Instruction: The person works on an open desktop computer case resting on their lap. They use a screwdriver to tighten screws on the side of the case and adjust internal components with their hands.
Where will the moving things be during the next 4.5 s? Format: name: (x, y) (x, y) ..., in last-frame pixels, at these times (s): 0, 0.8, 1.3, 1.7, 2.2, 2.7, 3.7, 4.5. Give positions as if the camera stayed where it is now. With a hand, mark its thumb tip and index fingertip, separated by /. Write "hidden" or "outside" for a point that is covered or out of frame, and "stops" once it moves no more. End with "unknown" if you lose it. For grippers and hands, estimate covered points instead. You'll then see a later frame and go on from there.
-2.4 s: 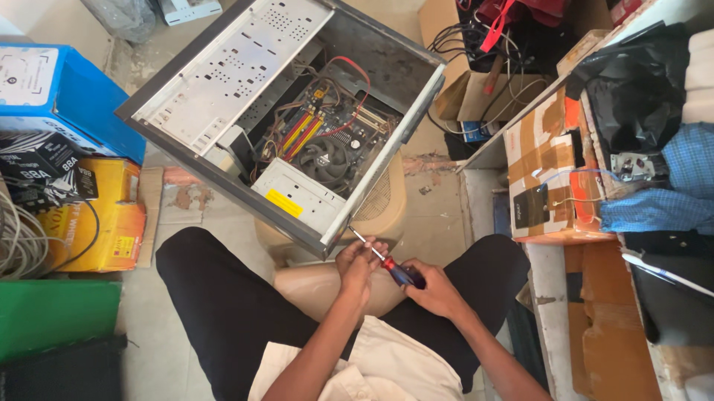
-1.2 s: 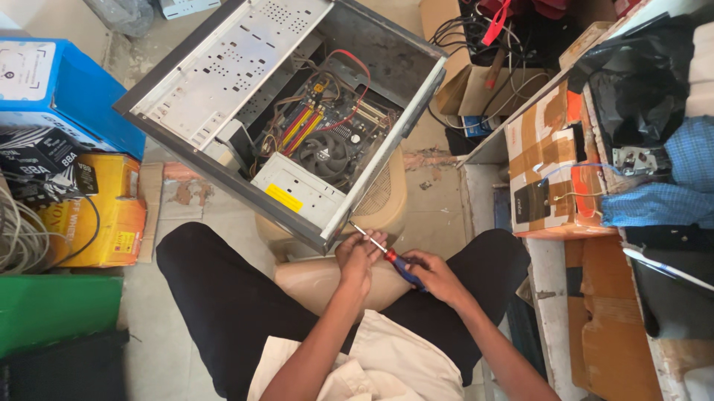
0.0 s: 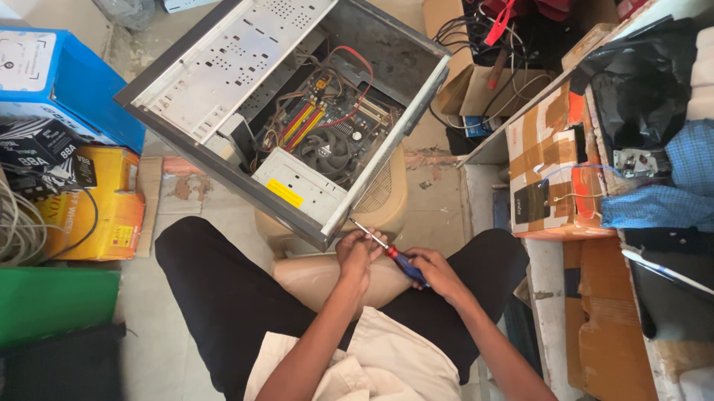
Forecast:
right hand: (413, 261)/(400, 260) (404, 263)/(400, 253) (402, 274)/(405, 256) (402, 267)/(405, 249) (403, 270)/(402, 259) (413, 260)/(400, 255) (401, 266)/(407, 254) (371, 216)/(368, 209)

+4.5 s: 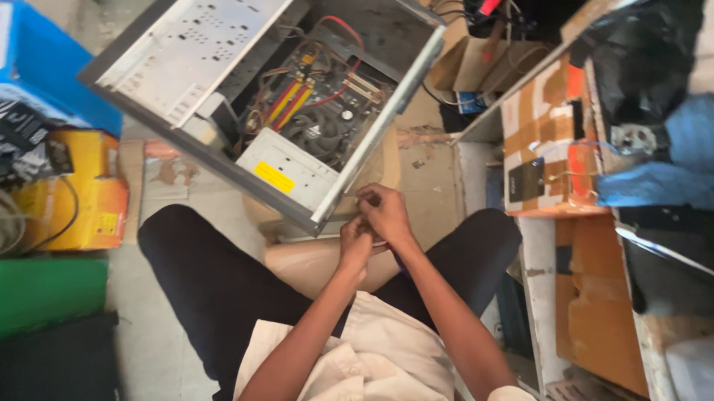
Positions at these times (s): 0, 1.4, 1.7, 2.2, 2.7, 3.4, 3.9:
red and blue screwdriver: (377, 244) (384, 277) (403, 272) outside (658, 278) (651, 276) (651, 276)
open desktop computer case: (271, 87) (271, 87) (271, 87) (271, 87) (271, 87) (274, 85) (338, 130)
left hand: (374, 228)/(380, 218) (377, 250)/(376, 250) (393, 260)/(385, 254) (270, 204)/(264, 201) (358, 197)/(302, 128) (356, 175)/(358, 149) (326, 256)/(336, 232)
right hand: (365, 201)/(361, 193) (549, 220)/(546, 210) (396, 288)/(389, 252) outside/(713, 269) (661, 277)/(665, 275) (621, 257)/(638, 241) (459, 135)/(484, 98)

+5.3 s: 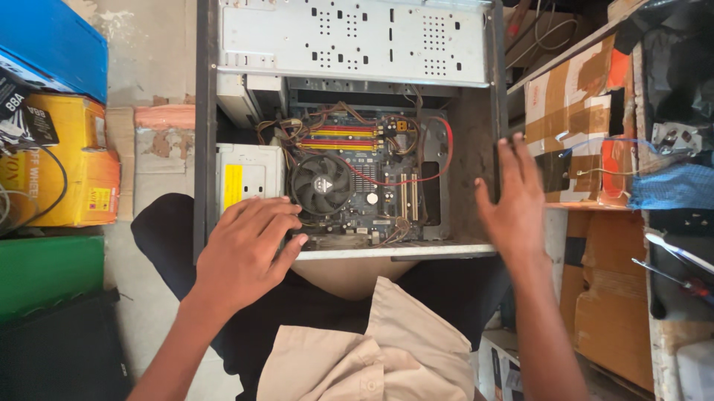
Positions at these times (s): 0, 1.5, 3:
multicolored power cable bundle: (281, 136) (289, 144) (240, 102)
left hand: (301, 238)/(293, 226) (299, 201)/(293, 163) (196, 100)/(192, 102)
right hand: (477, 180)/(504, 136) (294, 246)/(284, 217) (356, 214)/(356, 198)

